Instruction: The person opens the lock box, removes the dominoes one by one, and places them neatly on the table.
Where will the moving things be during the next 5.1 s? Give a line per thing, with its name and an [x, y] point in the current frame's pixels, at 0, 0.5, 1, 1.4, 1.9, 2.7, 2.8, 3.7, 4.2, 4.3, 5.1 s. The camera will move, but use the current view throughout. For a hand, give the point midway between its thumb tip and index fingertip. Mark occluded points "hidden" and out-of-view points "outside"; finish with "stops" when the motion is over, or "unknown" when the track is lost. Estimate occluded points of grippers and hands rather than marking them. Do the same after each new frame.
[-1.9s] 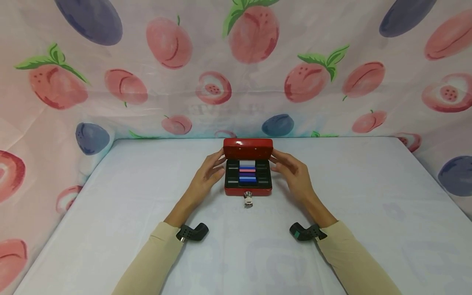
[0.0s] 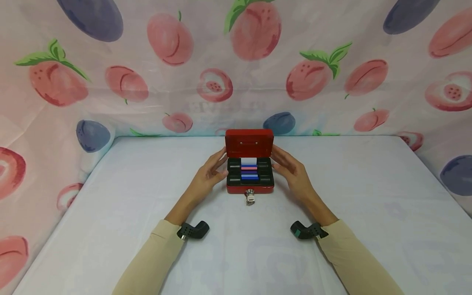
right hand: [275, 156] [273, 155] [273, 156] [271, 158] [270, 159] [271, 158] [272, 158] [264, 155] [255, 154] [255, 156] [253, 159]

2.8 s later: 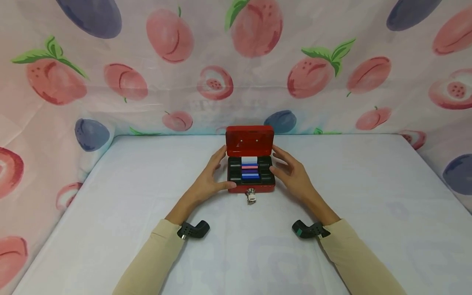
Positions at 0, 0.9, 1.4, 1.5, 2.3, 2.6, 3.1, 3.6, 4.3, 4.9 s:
white domino: [249, 160] [249, 160] [249, 160] [249, 160] [248, 160] [248, 160] [249, 159] [250, 157] [258, 150] [271, 147]
right hand: [273, 157] [264, 154] [256, 153] [255, 155] [254, 158] [254, 158] [256, 156] [255, 154] [264, 148] [276, 144]

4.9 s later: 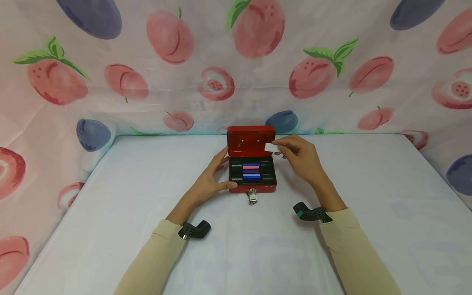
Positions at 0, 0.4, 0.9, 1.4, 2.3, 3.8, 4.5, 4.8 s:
white domino: [272, 147] [279, 144] [284, 146] [286, 154] [285, 161] stops
right hand: [277, 145] [284, 143] [290, 145] [290, 152] [290, 159] stops

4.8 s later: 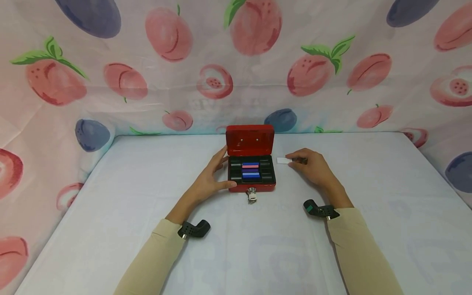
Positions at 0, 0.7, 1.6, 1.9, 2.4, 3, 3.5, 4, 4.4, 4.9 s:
right hand: [290, 161] [290, 161] [287, 152] [283, 150] [273, 152] [260, 159] [253, 163] stops

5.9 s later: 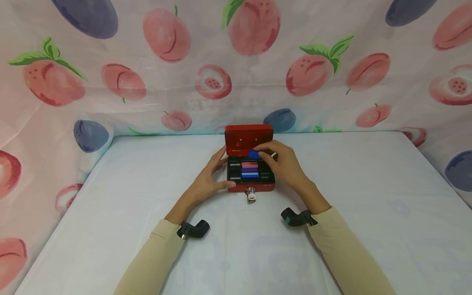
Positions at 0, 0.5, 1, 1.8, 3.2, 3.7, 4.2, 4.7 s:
blue domino: [255, 154] [266, 150] [281, 146] [300, 150] [301, 160] stops
right hand: [258, 152] [269, 147] [285, 143] [303, 146] [304, 156] [304, 157] stops

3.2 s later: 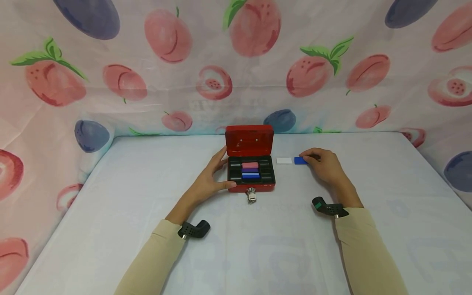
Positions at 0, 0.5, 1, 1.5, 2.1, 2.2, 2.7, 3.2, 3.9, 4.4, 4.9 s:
right hand: [304, 156] [304, 157] [304, 158] [302, 160] [302, 161] [302, 161] [302, 161] [302, 161] [303, 155] [299, 147] [288, 150]

